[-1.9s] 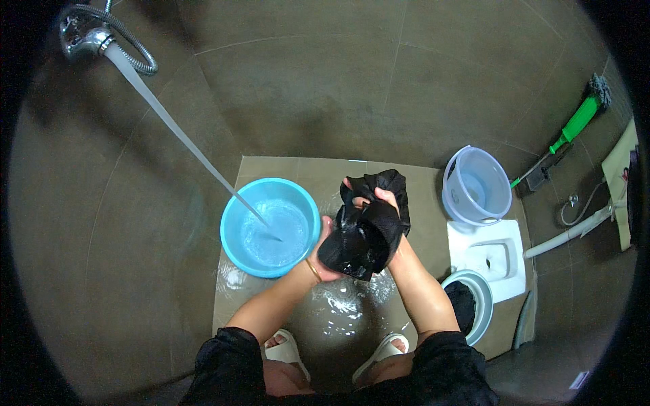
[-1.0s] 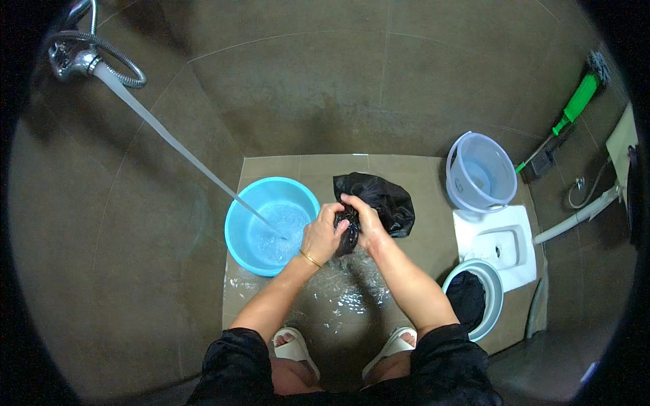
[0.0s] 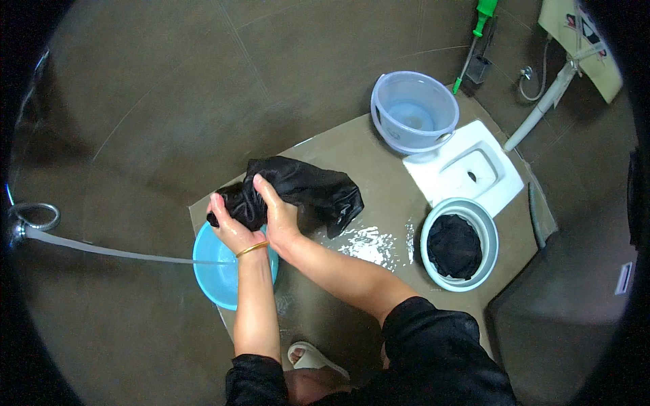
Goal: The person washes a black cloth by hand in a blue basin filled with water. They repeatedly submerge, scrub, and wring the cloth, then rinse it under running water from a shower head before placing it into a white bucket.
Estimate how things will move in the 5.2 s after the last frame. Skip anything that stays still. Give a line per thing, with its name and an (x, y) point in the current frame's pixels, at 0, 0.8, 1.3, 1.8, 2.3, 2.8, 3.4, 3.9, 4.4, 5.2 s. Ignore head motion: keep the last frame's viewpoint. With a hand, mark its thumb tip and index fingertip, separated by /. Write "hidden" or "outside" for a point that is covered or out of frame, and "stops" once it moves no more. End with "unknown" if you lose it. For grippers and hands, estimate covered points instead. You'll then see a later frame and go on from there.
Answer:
black cloth: (295, 191) (313, 230) (307, 231) (273, 242) (301, 250) (330, 236) (351, 253) (353, 273) (331, 277) (347, 288)
left hand: (213, 196)/(222, 194) (327, 291)/(317, 291) (261, 250)/(284, 253) (254, 251)/(287, 235) (273, 275)/(303, 256) (370, 262)/(371, 255) (344, 250)/(352, 236) (337, 263)/(353, 251) (318, 290)/(343, 276) (313, 252)/(344, 242)
right hand: (259, 180)/(255, 181) (306, 290)/(299, 284) (287, 252)/(284, 259) (323, 185)/(311, 221) (307, 188)/(277, 184) (338, 258)/(347, 251) (352, 246)/(358, 243) (390, 212)/(367, 233) (313, 196)/(309, 207) (342, 258)/(362, 248)

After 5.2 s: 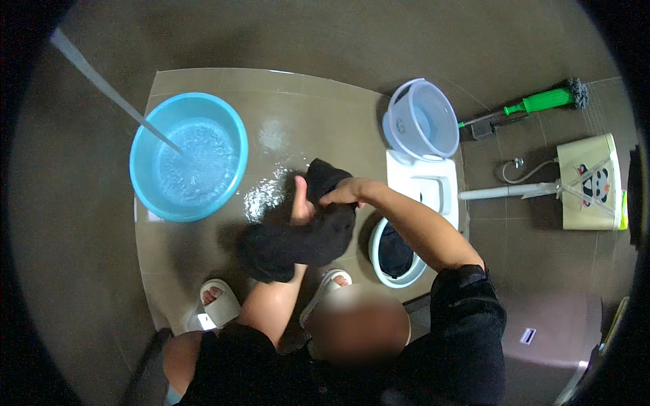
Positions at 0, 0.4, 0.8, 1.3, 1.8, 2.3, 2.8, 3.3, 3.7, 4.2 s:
black cloth: (315, 235) (307, 229) (354, 192) (297, 221) (300, 228) (303, 205) (259, 228) (258, 236) (245, 245) (243, 249)
left hand: (315, 181)/(346, 189) (342, 185)/(357, 186) (357, 197)/(386, 189) (364, 190)/(354, 179) (335, 179)/(329, 176) (352, 163)/(375, 177) (330, 174)/(333, 173) (306, 195)/(307, 196) (326, 219)/(306, 209) (322, 240)/(302, 220)
right hand: (319, 203)/(335, 203) (384, 175)/(365, 185) (361, 150)/(329, 137) (338, 167)/(338, 148) (329, 205)/(343, 181) (400, 160)/(358, 133) (329, 144)/(333, 141) (339, 153)/(293, 133) (288, 180)/(284, 177) (289, 199)/(286, 200)

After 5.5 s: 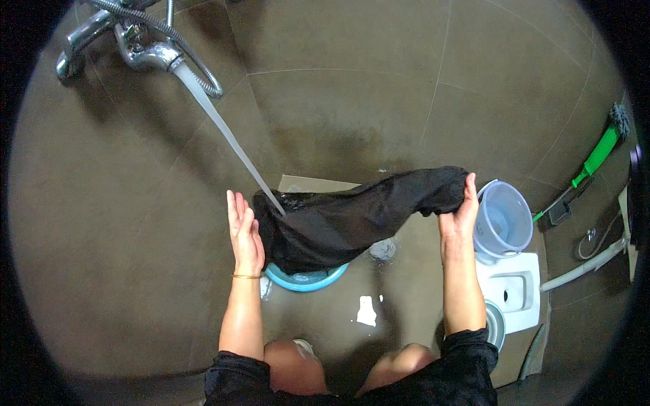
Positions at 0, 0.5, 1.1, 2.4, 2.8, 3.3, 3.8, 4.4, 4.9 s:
black cloth: (350, 221) (309, 231) (303, 238) (308, 251) (301, 258) (295, 272) (312, 270) (331, 227) (328, 230)
left hand: (248, 210)/(234, 197) (261, 239)/(250, 243) (330, 298)/(324, 275) (293, 283)/(290, 268) (246, 242)/(248, 236) (277, 249)/(283, 238) (316, 279)/(277, 253) (365, 277)/(363, 270) (325, 264)/(324, 258)
right hand: (470, 175)/(457, 172) (299, 210)/(314, 191) (358, 264)/(364, 257) (326, 279)/(331, 257) (340, 246)/(336, 242) (305, 265)/(304, 239) (317, 237)/(309, 219) (374, 195)/(388, 167) (372, 194)/(384, 169)

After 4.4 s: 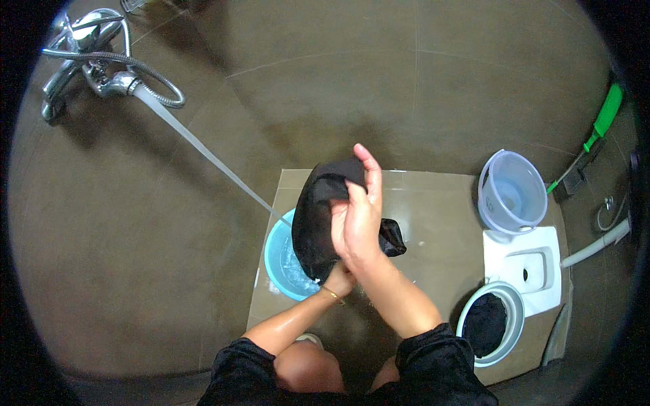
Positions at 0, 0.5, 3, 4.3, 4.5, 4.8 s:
black cloth: (323, 218) (322, 221) (307, 234) (257, 239) (302, 244) (322, 257)
left hand: (365, 268)/(362, 260) (322, 257)/(321, 251) (217, 217)/(219, 206) (186, 204)/(205, 199) (248, 223)/(249, 230) (316, 257)/(309, 243)
right hand: (348, 180)/(361, 148) (351, 179)/(361, 151) (388, 186)/(378, 175) (299, 195)/(283, 195) (343, 217)/(347, 212) (333, 252)/(330, 236)

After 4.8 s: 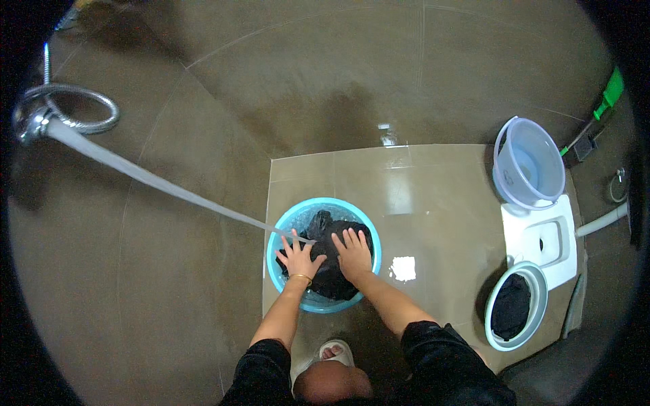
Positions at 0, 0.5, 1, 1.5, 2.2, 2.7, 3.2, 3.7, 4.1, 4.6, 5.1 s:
black cloth: (329, 256) (324, 259) (329, 265) (288, 274) (322, 268) (321, 270) (326, 272) (323, 265) (324, 259) (325, 272) (327, 263)
left hand: (323, 259)/(313, 244) (311, 257)/(307, 242) (318, 252)/(308, 241) (211, 245)/(220, 238) (299, 220)/(286, 209) (320, 239)/(308, 225) (313, 228)/(310, 223) (381, 299)/(375, 296) (295, 217)/(285, 213) (319, 254)/(312, 240) (310, 245)/(305, 238)
right hand: (342, 252)/(336, 234) (333, 249)/(337, 240) (337, 251)/(342, 249) (275, 327)/(286, 327) (351, 238)/(354, 233) (330, 252)/(349, 239) (373, 252)/(364, 247) (363, 230)/(350, 228) (363, 231)/(358, 230) (336, 257)/(345, 238) (365, 237)/(365, 233)

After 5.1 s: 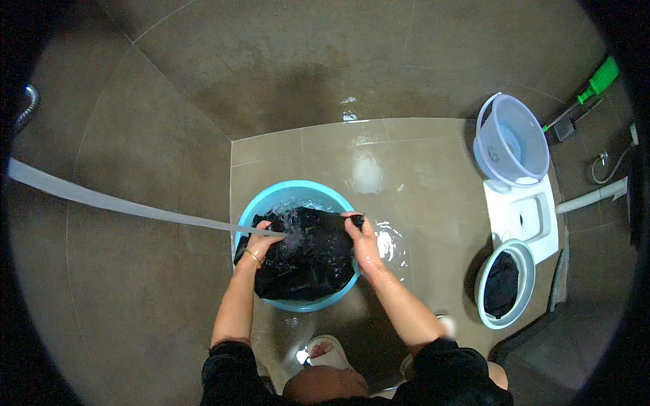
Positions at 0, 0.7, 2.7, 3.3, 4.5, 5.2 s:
black cloth: (303, 256) (298, 258) (300, 268) (289, 252) (295, 258) (299, 259)
left hand: (281, 236)/(274, 228) (219, 209)/(233, 209) (292, 236)/(284, 224) (355, 256)/(353, 249) (365, 264)/(362, 260) (298, 230)/(284, 214)
right hand: (344, 223)/(343, 218) (348, 232)/(341, 222) (316, 247)/(310, 229) (344, 229)/(331, 232) (341, 218)/(325, 214) (322, 242)/(307, 222)

